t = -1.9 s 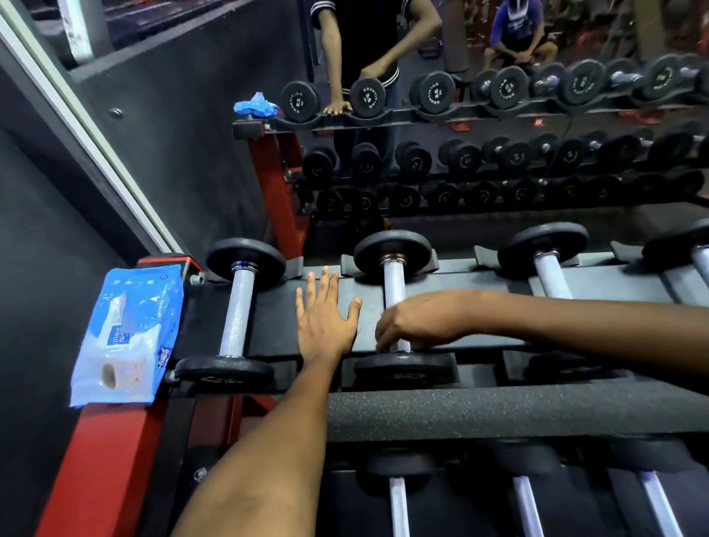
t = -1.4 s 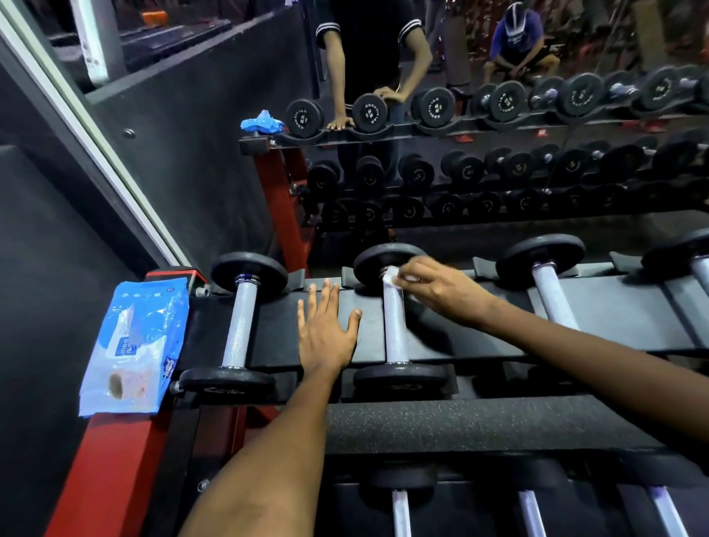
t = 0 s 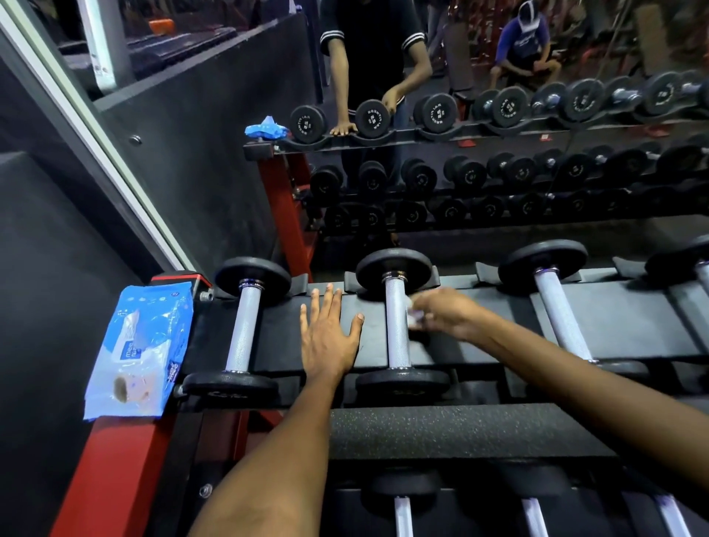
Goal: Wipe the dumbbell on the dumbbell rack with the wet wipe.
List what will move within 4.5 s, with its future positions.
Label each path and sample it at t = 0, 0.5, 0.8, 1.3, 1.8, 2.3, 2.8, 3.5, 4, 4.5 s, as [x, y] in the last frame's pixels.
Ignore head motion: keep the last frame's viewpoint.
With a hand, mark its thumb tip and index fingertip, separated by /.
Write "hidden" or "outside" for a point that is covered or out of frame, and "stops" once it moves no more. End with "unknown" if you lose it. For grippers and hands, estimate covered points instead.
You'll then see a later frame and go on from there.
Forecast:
white wet wipe: [413, 313] [385, 317] [385, 316] [385, 270] [400, 288] [413, 310] [419, 358] [392, 280] [403, 288] [414, 296]
right hand: [414, 311]/[409, 308] [413, 336]/[388, 326] [410, 328]/[389, 318] [398, 286]/[385, 280] [423, 295]/[402, 288] [420, 326]/[406, 318] [434, 363]/[416, 368] [399, 299]/[384, 298] [393, 290]/[379, 289] [421, 295]/[417, 287]

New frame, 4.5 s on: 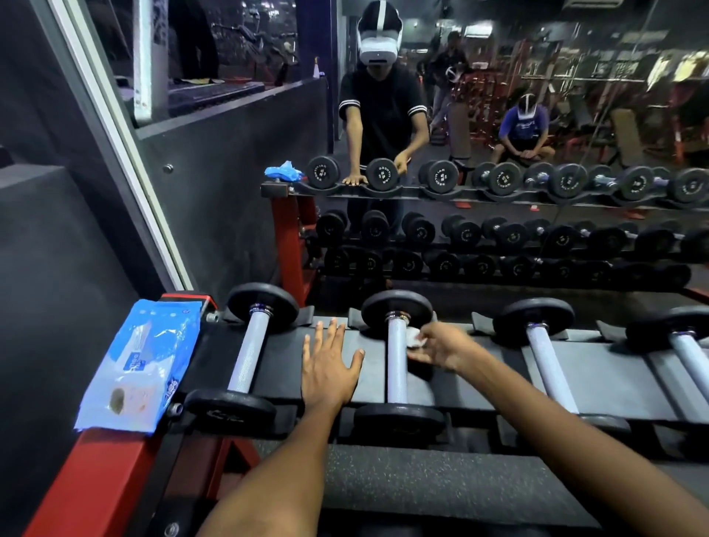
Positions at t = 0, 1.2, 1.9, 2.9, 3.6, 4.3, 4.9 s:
white wet wipe: [414, 338] [413, 328] hidden [383, 332] [410, 330] [427, 341] [565, 354]
left hand: [358, 345]/[337, 316] [358, 346]/[337, 317] [360, 347]/[339, 316] [358, 345]/[337, 316] [360, 347]/[339, 319] [355, 348]/[336, 319] [476, 349]/[463, 324]
right hand: [421, 337]/[419, 329] [408, 321]/[408, 321] [386, 342]/[386, 346] [404, 334]/[392, 332] [406, 319]/[403, 313] [429, 344]/[427, 340] [561, 354]/[561, 350]

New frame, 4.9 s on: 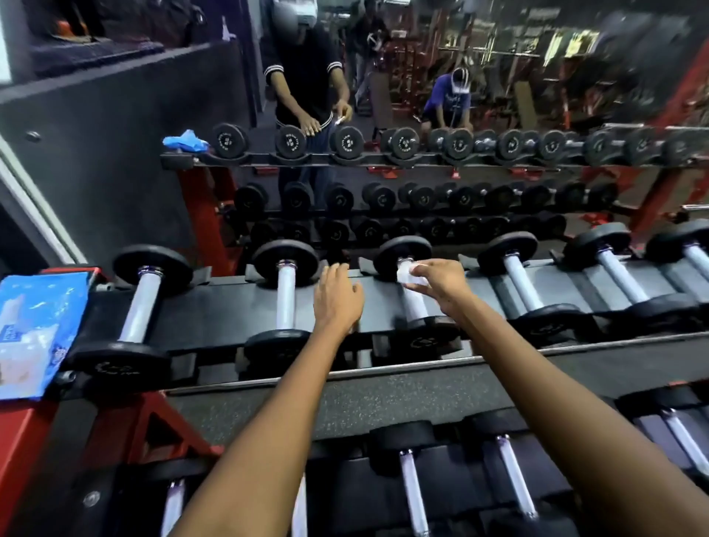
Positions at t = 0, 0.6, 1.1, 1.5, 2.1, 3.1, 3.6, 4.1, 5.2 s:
white wet wipe: [411, 273] [441, 295] [430, 320] [435, 317] [434, 311] [454, 320] [410, 324] [433, 312] [419, 278]
left hand: [352, 282]/[343, 264] [372, 289]/[351, 268] stops
right hand: [409, 274]/[407, 271] [440, 298]/[440, 292] [436, 327]/[423, 323] [437, 319]/[424, 321] [428, 314]/[421, 309] [452, 308]/[442, 310] [437, 330]/[413, 323] [429, 321]/[427, 318] [428, 278]/[418, 277]

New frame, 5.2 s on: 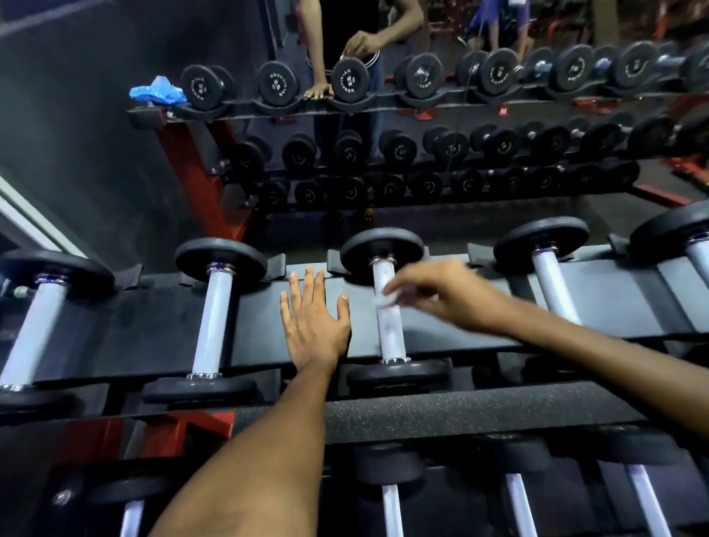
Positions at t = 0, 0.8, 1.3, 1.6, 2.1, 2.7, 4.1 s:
white wet wipe: [387, 299] hidden hidden hidden [396, 309] [388, 283] [407, 323]
right hand: [399, 300]/[386, 296] [394, 342]/[373, 342] [379, 292]/[369, 302] [377, 289]/[371, 297] [404, 315]/[391, 311] [406, 289]/[394, 285] [405, 315]/[386, 302]

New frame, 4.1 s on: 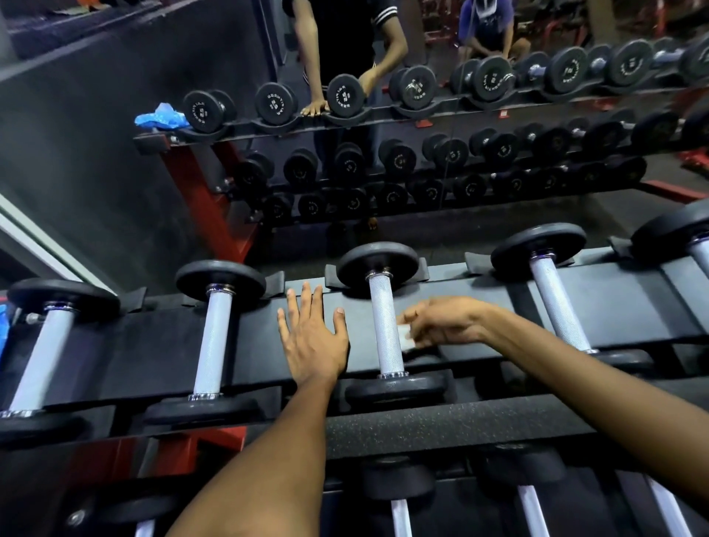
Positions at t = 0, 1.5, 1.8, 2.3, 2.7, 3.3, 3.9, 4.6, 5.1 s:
white wet wipe: [405, 337] [395, 275] [398, 285] [399, 280] [400, 289] hidden hidden [364, 293] [354, 268]
right hand: [403, 328]/[384, 317] [393, 276]/[387, 279] [399, 285]/[392, 291] [399, 282]/[392, 288] [402, 299]/[389, 292] [363, 279]/[346, 279] [377, 294]/[374, 297] [389, 295]/[385, 286] [357, 270]/[347, 268]

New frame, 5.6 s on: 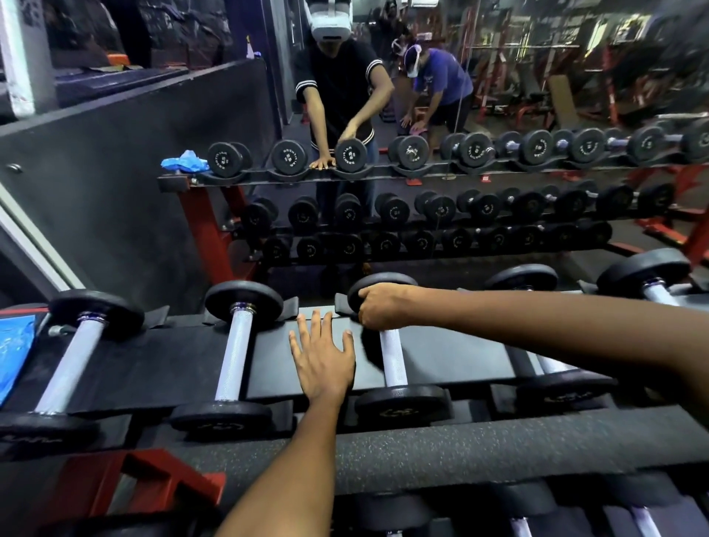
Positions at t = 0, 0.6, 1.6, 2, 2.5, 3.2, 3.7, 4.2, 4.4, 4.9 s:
white wet wipe: hidden hidden [490, 344] [615, 352] outside [688, 428] [676, 400] [651, 365] [618, 350] [586, 344]
left hand: [345, 329]/[323, 310] [345, 329]/[323, 308] [456, 321]/[470, 311] [607, 339]/[618, 361] [688, 356]/[649, 399] [634, 417]/[668, 413] [645, 401]/[649, 372] [621, 356]/[627, 356] [569, 335]/[570, 339] [477, 328]/[452, 302]
right hand: [373, 311]/[376, 315] [386, 329]/[376, 339] [508, 353]/[489, 342] [609, 365]/[612, 366] outside outside [701, 422]/[684, 387] [661, 375]/[654, 365] [628, 357]/[626, 353] [589, 350]/[579, 341]

